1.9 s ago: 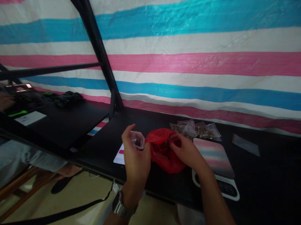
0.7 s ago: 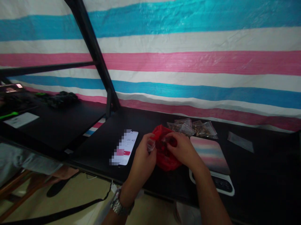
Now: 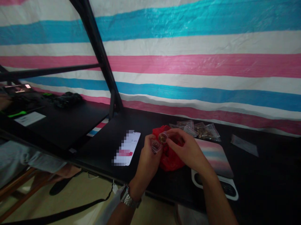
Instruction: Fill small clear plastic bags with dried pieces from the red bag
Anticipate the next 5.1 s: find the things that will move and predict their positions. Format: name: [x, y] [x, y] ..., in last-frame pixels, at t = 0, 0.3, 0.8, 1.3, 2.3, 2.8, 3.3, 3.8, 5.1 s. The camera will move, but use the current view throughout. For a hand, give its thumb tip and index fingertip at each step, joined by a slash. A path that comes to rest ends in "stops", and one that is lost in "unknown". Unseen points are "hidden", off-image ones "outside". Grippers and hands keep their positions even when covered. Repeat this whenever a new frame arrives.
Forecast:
red plastic bag: [169, 150] [169, 150] [169, 150] [169, 150] [171, 154] [160, 147] [159, 142] [161, 141] [165, 141]
small clear zip bag: [155, 147] [154, 147] [138, 143] [165, 166] [149, 161] [145, 152] [141, 147] [140, 144] [143, 140]
small clear plastic cup: [163, 138] [156, 139] [166, 137] [175, 151] [169, 150] [161, 142] [157, 141] [159, 140] [164, 140]
left hand: [162, 145]/[156, 137] [160, 145]/[155, 136] [150, 142]/[144, 135] [169, 166]/[170, 156] [155, 159]/[155, 161] [151, 150]/[148, 153] [148, 148]/[143, 150] [150, 144]/[144, 146] [151, 142]/[147, 142]
right hand: [167, 139]/[164, 135] [162, 144]/[157, 134] [169, 141]/[165, 134] [177, 157]/[169, 151] [168, 153]/[164, 149] [162, 142]/[160, 138] [156, 142]/[154, 137] [158, 142]/[157, 137] [163, 142]/[163, 137]

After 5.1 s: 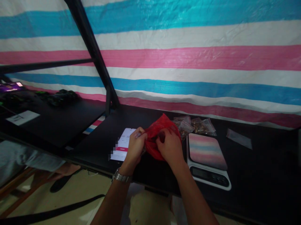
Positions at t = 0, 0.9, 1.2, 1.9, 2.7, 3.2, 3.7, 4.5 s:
red plastic bag: [161, 136] [157, 140] [158, 140] [158, 139] [160, 139] [165, 140] stops
small clear zip bag: [139, 136] [141, 147] [141, 147] [141, 148] [143, 147] [145, 135] [151, 137] [162, 136]
small clear plastic cup: [161, 136] [162, 137] [162, 137] [162, 137] [164, 139] [167, 133] [166, 136] [166, 127]
left hand: [147, 137]/[143, 137] [144, 138]/[140, 136] [145, 138]/[140, 136] [145, 139]/[141, 137] [149, 138]/[145, 137] [152, 131]/[147, 127] [165, 138]/[147, 121] [167, 138]/[161, 122]
right hand: [160, 137]/[160, 133] [160, 138]/[161, 136] [159, 138]/[157, 135] [160, 139]/[160, 136] [161, 141]/[159, 137] [170, 134]/[169, 132] [168, 137]/[167, 135] [170, 132]/[169, 122]

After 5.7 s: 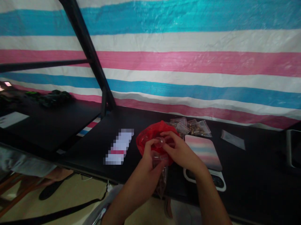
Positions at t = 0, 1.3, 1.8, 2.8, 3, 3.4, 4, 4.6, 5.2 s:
red plastic bag: [155, 140] [158, 139] [155, 140] [148, 137] [149, 138] [155, 142] [158, 148] stops
small clear zip bag: [161, 172] [156, 166] [152, 167] [147, 151] [143, 155] [137, 160] [138, 157] [138, 158] [136, 153]
small clear plastic cup: [160, 142] [170, 145] [164, 152] [160, 150] [160, 150] [166, 145] [153, 153] [160, 145] [155, 148]
left hand: [166, 158]/[160, 141] [157, 163]/[162, 153] [153, 158]/[159, 149] [149, 150]/[152, 135] [145, 148]/[148, 136] [141, 149]/[146, 138] [142, 147]/[145, 135] [143, 149]/[148, 142] [143, 144]/[143, 136]
right hand: [162, 143]/[159, 136] [174, 150]/[166, 139] [170, 159]/[158, 148] [154, 157]/[148, 150] [159, 157]/[154, 150] [164, 148]/[161, 143] [154, 160]/[144, 153] [159, 151]/[153, 143] [154, 155]/[148, 148]

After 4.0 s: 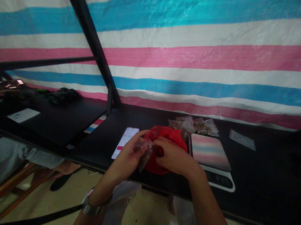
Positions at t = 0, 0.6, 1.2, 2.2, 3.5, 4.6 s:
red plastic bag: [165, 146] [166, 149] [166, 147] [159, 142] [163, 137] [163, 137]
small clear zip bag: [144, 154] [145, 156] [143, 151] [142, 153] [139, 145] [158, 142]
small clear plastic cup: [159, 151] [166, 143] [161, 146] [156, 142] [163, 140] [160, 131]
left hand: [149, 144]/[151, 132] [150, 146]/[154, 140] [149, 142]/[150, 133] [150, 143]/[148, 135] [147, 136]/[141, 131] [161, 141]/[156, 125]
right hand: [160, 158]/[150, 150] [165, 149]/[159, 141] [160, 153]/[154, 145] [155, 146]/[151, 141] [158, 143]/[156, 139] [167, 137]/[162, 128]

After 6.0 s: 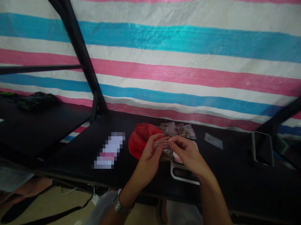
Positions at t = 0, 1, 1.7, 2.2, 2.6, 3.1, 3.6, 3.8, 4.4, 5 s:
red plastic bag: [143, 141] [143, 141] [143, 141] [143, 141] [143, 141] [143, 141] [143, 141] [143, 141] [143, 141] [152, 143]
small clear zip bag: [164, 149] [192, 154] [192, 154] [192, 153] [182, 146] [166, 141] [168, 143] [167, 143] [168, 148] [189, 146]
left hand: [164, 143]/[163, 136] [164, 157]/[169, 155] [168, 152]/[172, 152] [172, 147]/[176, 145] [177, 142]/[180, 141] [166, 138]/[168, 140] [166, 141]/[167, 141] [164, 140]/[166, 141] [162, 142]/[167, 144] [140, 145]/[138, 134]
right hand: [166, 141]/[165, 145] [221, 138]/[217, 136] [201, 139]/[197, 140] [196, 141]/[194, 144] [182, 138]/[181, 137] [170, 132]/[174, 130] [169, 138]/[176, 132] [167, 137]/[171, 129] [167, 139]/[170, 134] [196, 132]/[198, 129]

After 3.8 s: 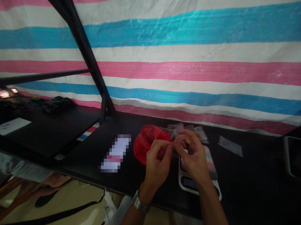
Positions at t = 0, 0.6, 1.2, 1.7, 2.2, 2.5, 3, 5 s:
red plastic bag: [150, 144] [150, 144] [158, 147] [154, 152] [155, 157] [151, 159] [152, 158] [158, 157]
small clear zip bag: [174, 150] [175, 156] [200, 154] [220, 152] stops
small clear plastic cup: hidden hidden hidden hidden hidden hidden [158, 144] [235, 177]
left hand: [171, 145]/[173, 147] [168, 149]/[174, 151] [145, 148]/[143, 137] [128, 145]/[134, 135] [140, 158]/[152, 144] [138, 157]/[148, 154] [138, 152]/[147, 151] [167, 172]/[177, 168]
right hand: [174, 143]/[179, 134] [174, 145]/[178, 140] [209, 136]/[211, 132] [180, 140]/[174, 138] [169, 155]/[157, 149] [161, 156]/[149, 148] [159, 149]/[157, 142] [225, 148]/[222, 150]

